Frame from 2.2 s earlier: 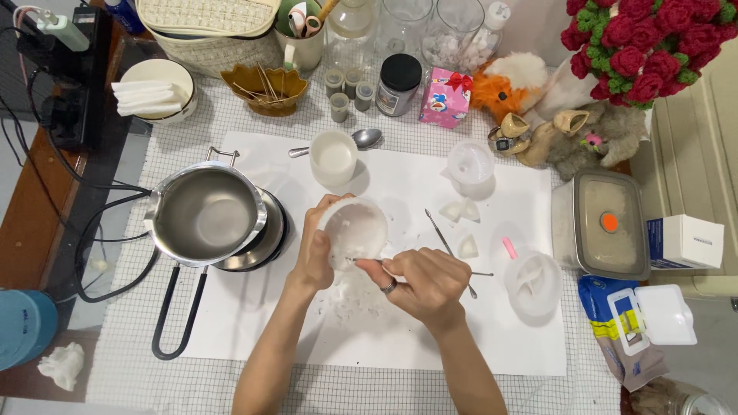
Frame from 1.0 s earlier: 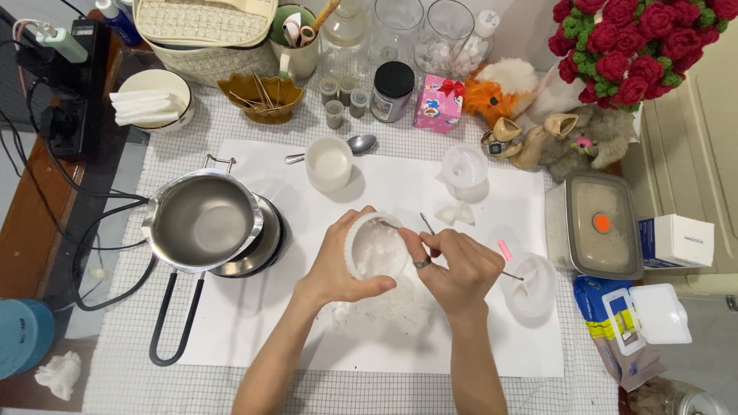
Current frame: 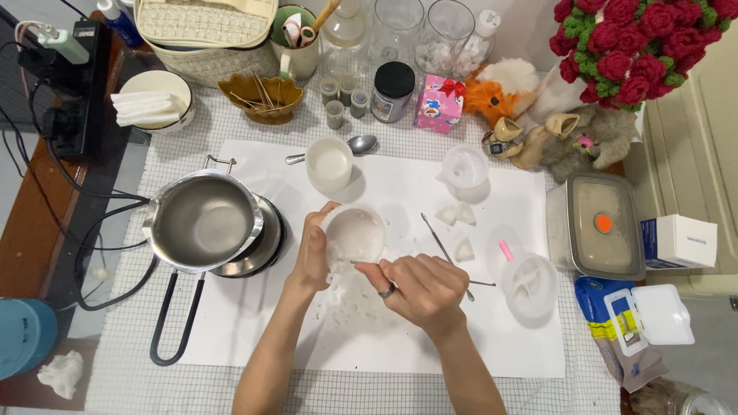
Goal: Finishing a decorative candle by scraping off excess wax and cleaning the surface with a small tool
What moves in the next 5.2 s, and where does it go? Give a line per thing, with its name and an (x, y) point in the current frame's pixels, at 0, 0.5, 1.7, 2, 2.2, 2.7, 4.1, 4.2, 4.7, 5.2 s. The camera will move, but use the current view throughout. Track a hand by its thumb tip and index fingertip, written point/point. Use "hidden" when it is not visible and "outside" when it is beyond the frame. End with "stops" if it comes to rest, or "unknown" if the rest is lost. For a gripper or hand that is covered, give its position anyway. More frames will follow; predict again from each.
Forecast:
white wax candle lid with knob: (354, 234) (367, 247) (359, 239) (364, 245) (348, 238) (377, 240) (357, 233) (361, 231) (363, 240) (380, 243)
thin metal scraping tool: (417, 273) (447, 254) (429, 249) (433, 251) (418, 266) (445, 246) (421, 265) (431, 259) (428, 262) (460, 250)
left hand: (307, 229)/(355, 242) (348, 266)/(376, 247) (315, 234)/(364, 242) (336, 253)/(367, 247) (312, 240)/(351, 242) (399, 285)/(388, 239) (310, 237)/(366, 223) (310, 231)/(366, 232) (332, 239)/(379, 235) (386, 268)/(388, 242)
right hand: (371, 256)/(391, 277) (406, 230)/(419, 251) (385, 236)/(406, 249) (392, 234)/(410, 255) (372, 250)/(393, 270) (405, 228)/(421, 243) (373, 252)/(394, 270) (384, 245)/(405, 261) (385, 244)/(405, 266) (414, 229)/(433, 245)

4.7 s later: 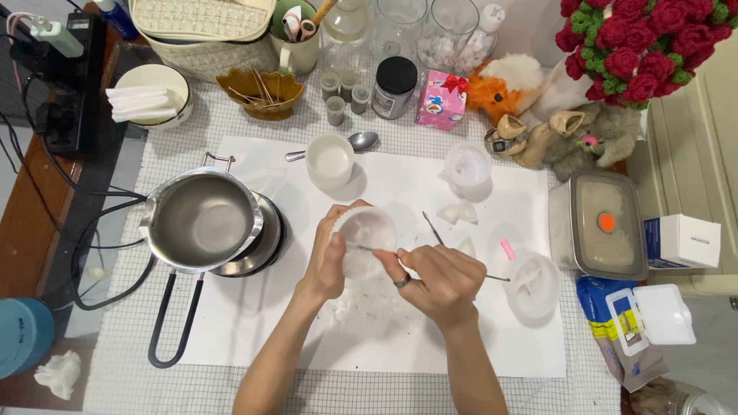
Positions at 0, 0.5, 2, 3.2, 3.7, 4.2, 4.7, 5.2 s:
white wax candle lid with knob: (364, 240) (381, 242) (378, 241) (352, 237) (371, 240) (354, 233) (369, 247) (362, 233)
thin metal scraping tool: (431, 263) (463, 250) (460, 250) (419, 272) (444, 248) (417, 265) (431, 254) (434, 260)
left hand: (333, 239)/(380, 233) (389, 269)/(390, 241) (384, 291)/(390, 228) (302, 256)/(360, 225) (330, 253)/(385, 230) (298, 240)/(361, 222) (328, 247)/(379, 246) (309, 223)/(379, 230)
right hand: (387, 244)/(407, 266) (417, 228)/(435, 245) (415, 230)/(435, 247) (369, 259)/(392, 276) (402, 232)/(421, 247) (368, 255)/(391, 268) (388, 240)/(407, 259) (382, 250)/(405, 267)

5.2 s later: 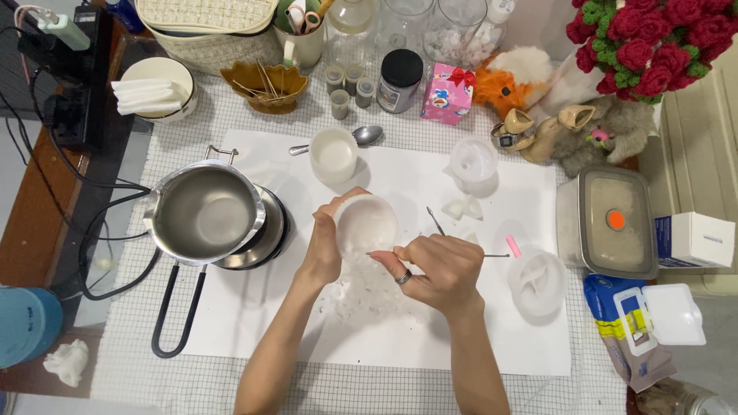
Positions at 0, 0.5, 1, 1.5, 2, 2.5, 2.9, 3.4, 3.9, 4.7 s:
white wax candle lid with knob: (364, 227) (379, 235) (367, 234) (369, 242) (355, 234) (366, 239) (358, 234) (344, 233) (379, 233) (373, 223)
thin metal scraping tool: (436, 255) (453, 241) (434, 251) (439, 246) (430, 261) (440, 249) (438, 247) (418, 254) (457, 243) (469, 243)
left hand: (310, 216)/(381, 224) (366, 252)/(394, 219) (319, 235)/(372, 232) (343, 267)/(376, 240) (312, 241)/(361, 232) (328, 246)/(368, 243) (317, 241)/(359, 240) (297, 246)/(349, 236) (411, 272)/(388, 207) (398, 265)/(378, 200)
right hand: (383, 245)/(407, 262) (411, 224)/(431, 242) (388, 240)/(410, 254) (399, 232)/(419, 251) (378, 249)/(402, 270) (393, 234)/(414, 253) (397, 234)/(417, 250) (374, 242)/(397, 259) (415, 221)/(431, 240) (432, 229)/(449, 240)

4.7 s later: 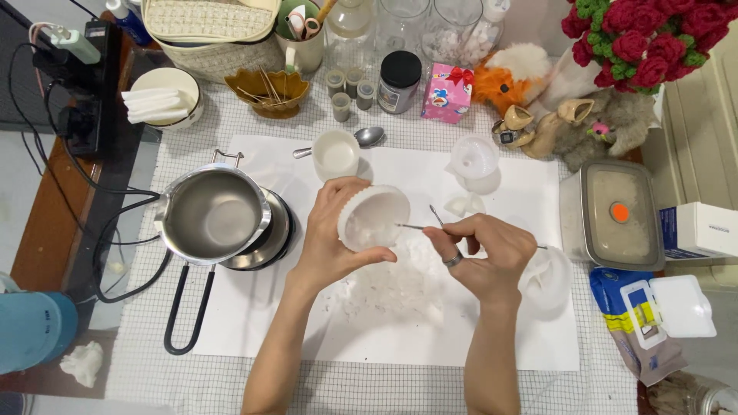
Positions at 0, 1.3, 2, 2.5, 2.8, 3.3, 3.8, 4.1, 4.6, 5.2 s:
white wax candle lid with knob: (374, 219) (391, 237) (381, 222) (372, 224) (364, 226) (343, 220) (371, 225) (368, 236) (364, 203) (366, 212)
thin metal scraping tool: (467, 235) (455, 268) (472, 258) (472, 253) (432, 265) (431, 248) (437, 246) (450, 259) (449, 252) (457, 239)
left hand: (398, 259)/(378, 196) (393, 269)/(416, 220) (357, 245)/(391, 204) (331, 251)/(378, 206) (322, 248)/(371, 211) (294, 230)/(347, 203) (332, 219)/(381, 210) (324, 235)/(382, 219) (337, 210)/(347, 154) (355, 210)/(377, 204)
right hand: (430, 223)/(447, 233) (410, 254)/(423, 269) (431, 230)/(436, 247) (426, 231)/(431, 239) (384, 251)/(391, 256) (397, 239)/(400, 240) (398, 236)/(404, 242) (406, 255)/(415, 258) (408, 247)/(419, 247) (444, 234)/(435, 237)

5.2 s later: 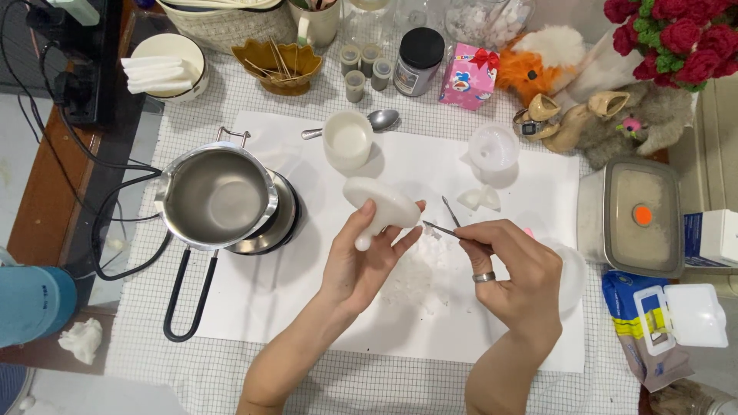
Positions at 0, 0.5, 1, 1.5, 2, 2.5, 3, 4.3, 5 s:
white wax candle lid with knob: (381, 205) (399, 201) (409, 216) (411, 228) (410, 227) (418, 229) (423, 238) (480, 224) (429, 264)
thin metal scraping tool: (479, 241) (508, 262) (508, 269) (508, 266) (515, 269) (523, 274) (522, 275) hidden hidden
left hand: (370, 203)/(392, 197) (370, 195)/(397, 198) (391, 220)/(397, 219) (390, 225)/(395, 224) (386, 220)/(396, 220) (390, 230)/(404, 232) (397, 244)/(406, 248) (403, 221)/(431, 197) (409, 264)/(451, 271)
right hand: (464, 235)/(455, 237) (452, 246)/(478, 266) (440, 261)/(487, 277) (444, 258)/(481, 273) (459, 245)/(462, 261) (479, 242)/(465, 235) (486, 242)/(478, 251) (458, 254)/(496, 236) (472, 301)/(474, 245)

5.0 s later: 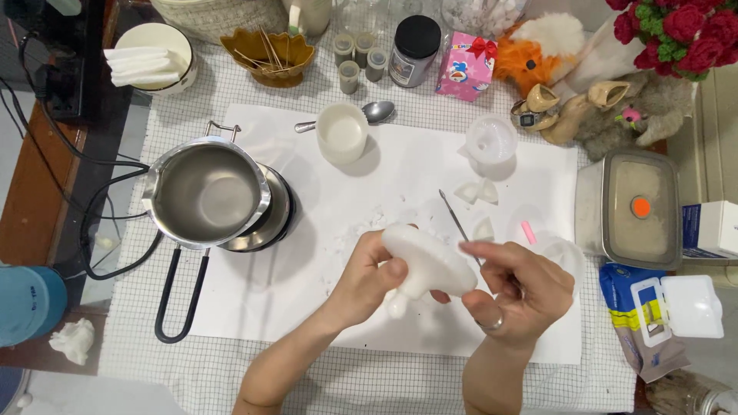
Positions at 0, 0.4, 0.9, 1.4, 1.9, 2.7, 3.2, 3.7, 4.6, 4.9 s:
white wax candle lid with knob: (427, 263) (446, 276) (415, 220) (412, 224) (411, 227) (427, 228) (431, 238) (423, 237) (387, 215) (375, 212)
thin metal scraping tool: hidden (542, 295) (496, 307) (485, 285) (490, 289) hidden hidden hidden (519, 267) (514, 266)
left hand: (405, 264)/(449, 269) (431, 289)/(430, 280) (406, 230)/(414, 228) (406, 243)/(410, 225) (404, 241)/(406, 228) (407, 250)/(397, 214) (403, 258)/(394, 217) (387, 248)/(384, 208) (376, 220)/(398, 176) (367, 197)/(413, 186)
right hand: (471, 301)/(472, 243) (493, 280)/(494, 269) (455, 271)/(452, 240) (417, 244)/(443, 232) (419, 246)/(440, 238) (443, 262)/(468, 259) (547, 331)/(500, 256) (526, 275)/(475, 236) (451, 232)/(445, 237) (438, 239)/(443, 245)

